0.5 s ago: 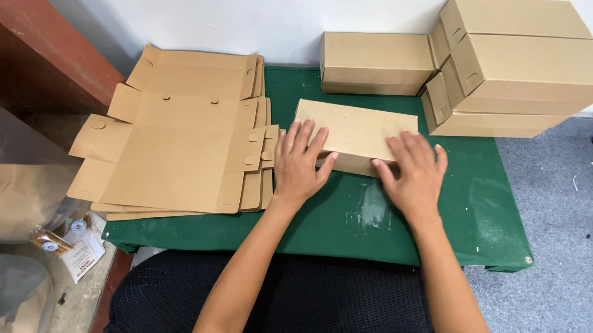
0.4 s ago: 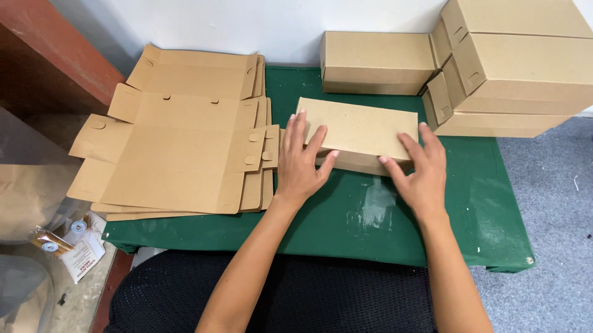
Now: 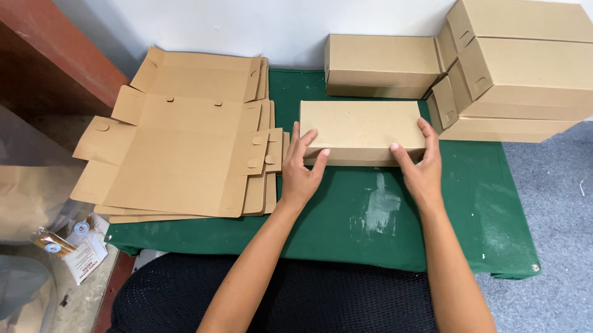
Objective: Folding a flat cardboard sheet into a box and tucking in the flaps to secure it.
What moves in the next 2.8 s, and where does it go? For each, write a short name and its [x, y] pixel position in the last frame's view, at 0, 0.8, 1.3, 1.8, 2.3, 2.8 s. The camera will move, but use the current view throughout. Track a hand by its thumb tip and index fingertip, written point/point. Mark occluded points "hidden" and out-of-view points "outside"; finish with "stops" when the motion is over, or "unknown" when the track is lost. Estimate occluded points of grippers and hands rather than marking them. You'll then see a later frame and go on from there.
folded brown cardboard box: [361, 132] [361, 132] [362, 132] [362, 132] [367, 124] [392, 50]
left hand: [327, 152]/[316, 130] [302, 146]/[303, 124] [328, 151]/[307, 124] [320, 148]/[298, 128] [322, 149]/[302, 123] [340, 87]/[315, 47]
right hand: [392, 146]/[419, 119] [424, 141]/[423, 121] [382, 150]/[423, 122] [406, 144]/[424, 125] [412, 138]/[419, 142] [430, 95]/[459, 79]

